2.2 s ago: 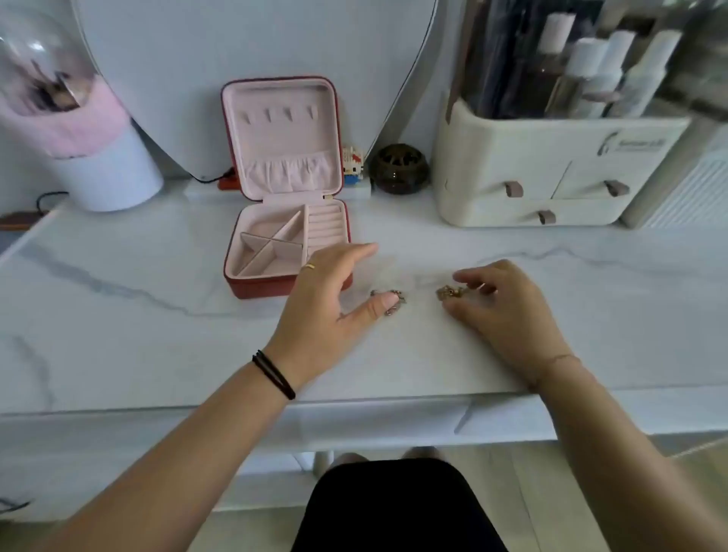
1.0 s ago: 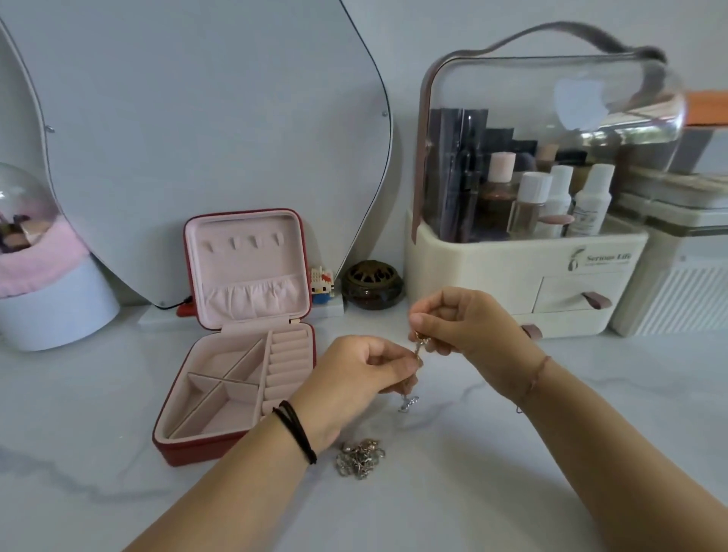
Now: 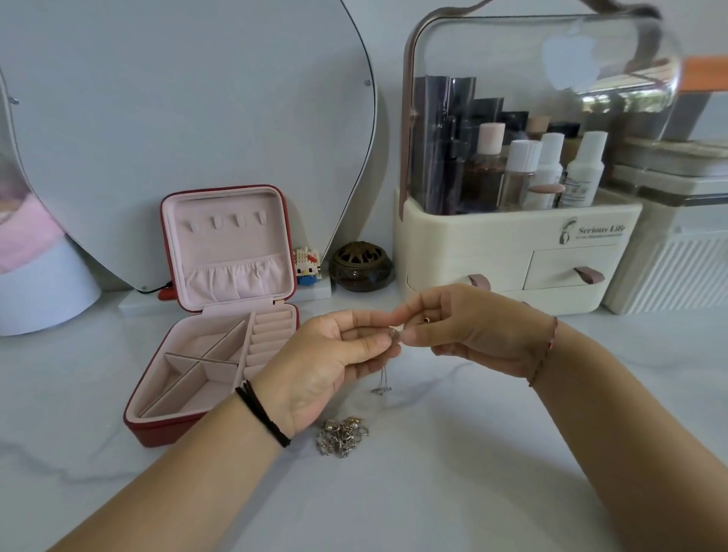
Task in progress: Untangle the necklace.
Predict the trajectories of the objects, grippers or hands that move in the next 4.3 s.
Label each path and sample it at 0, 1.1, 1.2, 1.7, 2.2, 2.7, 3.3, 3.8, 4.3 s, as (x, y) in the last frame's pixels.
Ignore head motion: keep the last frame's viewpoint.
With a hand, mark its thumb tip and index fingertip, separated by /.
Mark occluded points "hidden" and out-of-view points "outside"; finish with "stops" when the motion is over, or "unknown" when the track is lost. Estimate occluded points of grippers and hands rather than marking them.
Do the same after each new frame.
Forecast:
thin tangled gold and silver necklace: (389, 345) (390, 296) (389, 299) (419, 294) (412, 325) (408, 333) (404, 337) (389, 334) (398, 335)
left hand: (390, 343)/(396, 323) (341, 281)/(336, 298) (339, 276)/(340, 294) (348, 282)/(354, 304) (403, 326)/(412, 320) (407, 330)/(414, 326) (402, 330)/(409, 329) (386, 317)/(393, 315) (396, 330)/(396, 323)
right hand: (397, 340)/(386, 327) (416, 284)/(407, 305) (414, 287)/(402, 304) (436, 275)/(411, 272) (414, 273)/(388, 276) (411, 277)/(388, 277) (409, 289)/(390, 284) (399, 315)/(403, 317) (398, 311)/(401, 320)

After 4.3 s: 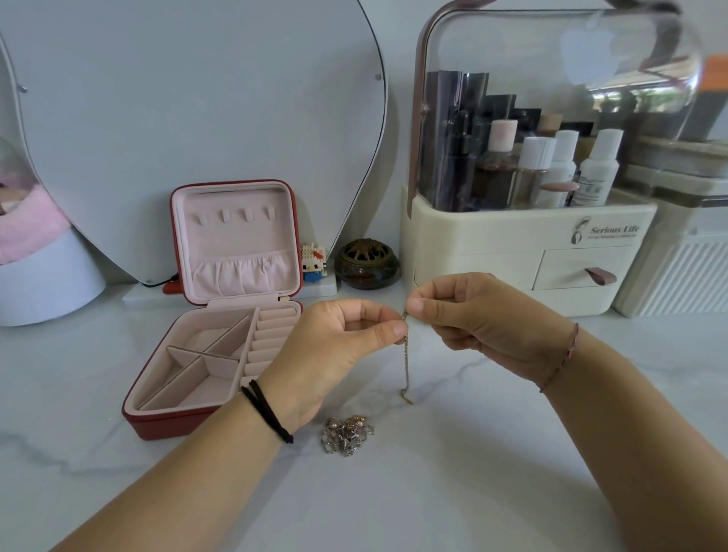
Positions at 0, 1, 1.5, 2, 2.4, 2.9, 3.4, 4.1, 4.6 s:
left hand: (404, 328)/(403, 320) (393, 320)/(401, 321) (398, 302)/(409, 311) (398, 320)/(405, 320) (409, 330)/(408, 314) (391, 315)/(402, 319) (387, 306)/(390, 306) (402, 322)/(405, 318) (396, 321)/(401, 320)
right hand: (406, 308)/(409, 318) (401, 317)/(404, 323) (403, 317)/(406, 324) (402, 320)/(404, 325) (401, 316)/(415, 323) (405, 320)/(405, 321) (406, 318)/(415, 317) (401, 317)/(405, 321) (403, 327)/(396, 322)

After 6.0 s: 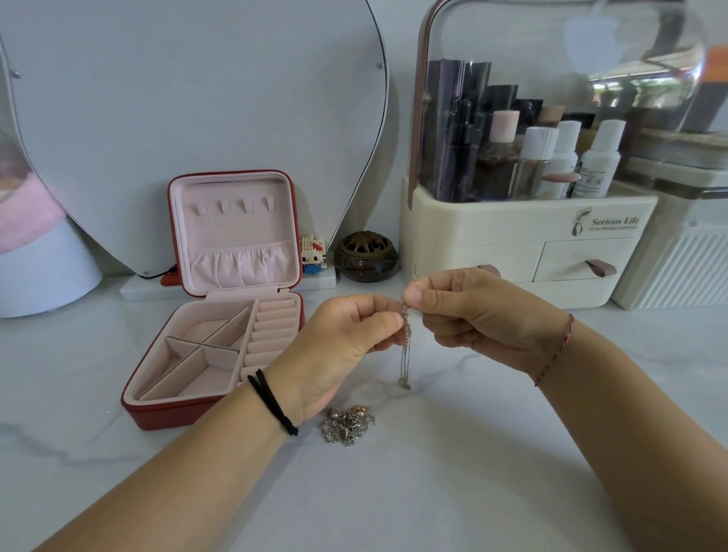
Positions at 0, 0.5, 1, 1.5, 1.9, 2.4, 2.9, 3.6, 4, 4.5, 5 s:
thin tangled gold and silver necklace: (406, 329) (411, 326) (394, 325) (395, 322) (390, 322) (401, 324) (400, 324) (398, 319) (406, 328) (399, 327) (392, 328)
left hand: (399, 318)/(410, 320) (407, 311)/(414, 313) (389, 304)/(397, 308) (388, 304)/(394, 302) (387, 298)/(396, 305) (387, 301)/(396, 304) (389, 319)/(404, 311) (391, 307)/(401, 313) (374, 278)/(385, 291) (406, 314)/(413, 316) (397, 303)/(400, 318)
right hand: (404, 297)/(420, 314) (409, 291)/(433, 306) (404, 317)/(394, 316) (406, 314)/(413, 313) (397, 319)/(395, 314) (401, 306)/(400, 315) (403, 300)/(402, 312) (405, 291)/(405, 303) (410, 305)/(417, 311) (402, 300)/(404, 309) (402, 315)/(399, 318)

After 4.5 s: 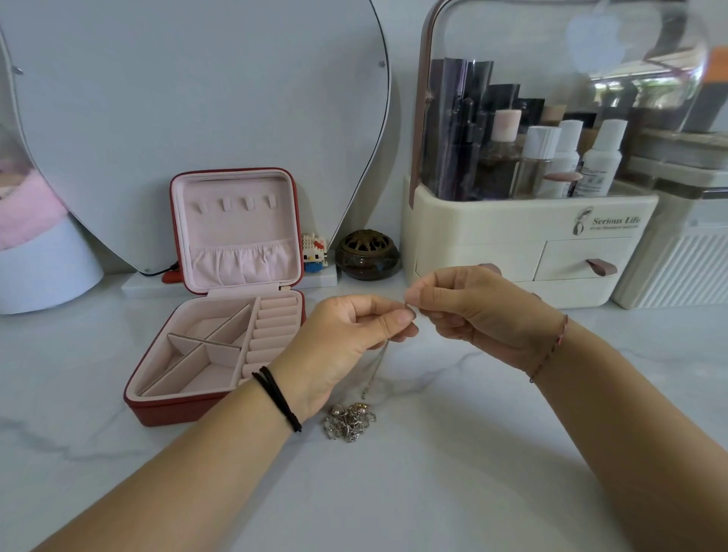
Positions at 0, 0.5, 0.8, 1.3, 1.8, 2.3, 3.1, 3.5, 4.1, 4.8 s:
thin tangled gold and silver necklace: (400, 324) (393, 326) (402, 325) (395, 322) (414, 301) (419, 268) (418, 281) (410, 316) (428, 282) (427, 280)
left hand: (408, 311)/(415, 314) (399, 300)/(402, 316) (407, 316)/(409, 318) (384, 291)/(394, 302) (385, 291)/(395, 302) (354, 262)/(357, 272) (396, 286)/(401, 288) (412, 312)/(417, 306) (395, 299)/(385, 307) (402, 309)/(402, 318)
right hand: (404, 298)/(405, 307) (404, 313)/(400, 316) (399, 302)/(403, 319) (404, 325)/(391, 318) (423, 276)/(415, 283) (434, 270)/(431, 271) (432, 256)/(437, 278) (408, 282)/(423, 304) (437, 245)/(460, 278) (441, 240)/(449, 266)

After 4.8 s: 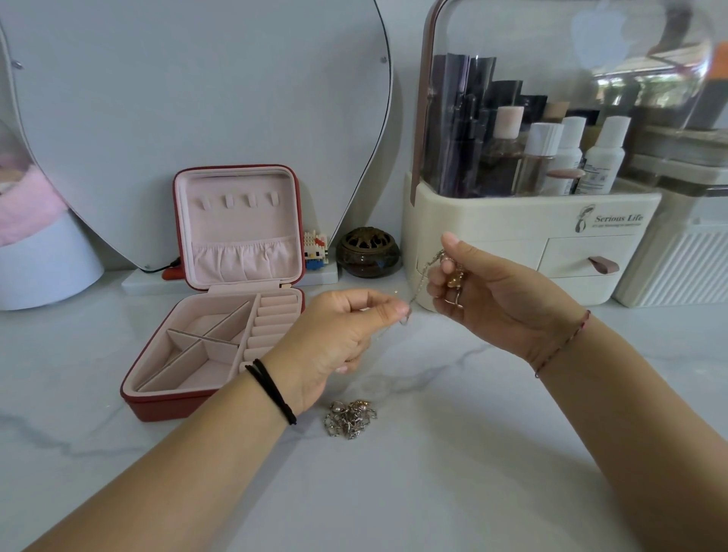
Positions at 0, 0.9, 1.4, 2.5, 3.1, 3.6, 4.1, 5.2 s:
thin tangled gold and silver necklace: (429, 278) (433, 289) (436, 262) (422, 301) (392, 305) (405, 306) (411, 314) (402, 312)
left hand: (403, 306)/(403, 315) (387, 285)/(393, 304) (360, 256)/(357, 277) (414, 303)/(416, 299) (388, 292)/(405, 291) (395, 300)/(406, 298) (403, 303)/(420, 302) (398, 299)/(406, 302)
right hand: (443, 237)/(451, 263) (426, 258)/(447, 295) (462, 221)/(498, 261) (421, 245)/(429, 285) (416, 263)/(423, 288) (420, 260)/(427, 287) (415, 268)/(411, 274) (406, 302)/(408, 305)

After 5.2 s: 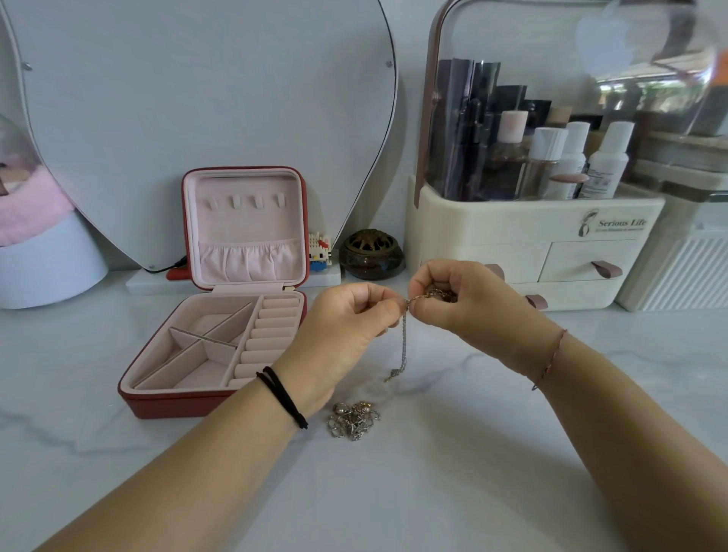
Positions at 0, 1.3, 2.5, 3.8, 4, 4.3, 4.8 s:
thin tangled gold and silver necklace: (406, 314) (415, 329) (418, 274) (414, 332) (409, 331) stops
left hand: (402, 301)/(409, 305) (385, 289)/(404, 297) (331, 245)/(335, 264) (414, 305)/(416, 298) (414, 307)/(418, 303) (408, 304)/(412, 305) (404, 313)/(406, 314)
right hand: (409, 304)/(412, 307) (412, 304)/(415, 310) (455, 273)/(476, 273) (417, 295)/(413, 299) (413, 299)/(410, 301) (408, 303)/(408, 303) (416, 312)/(413, 315)

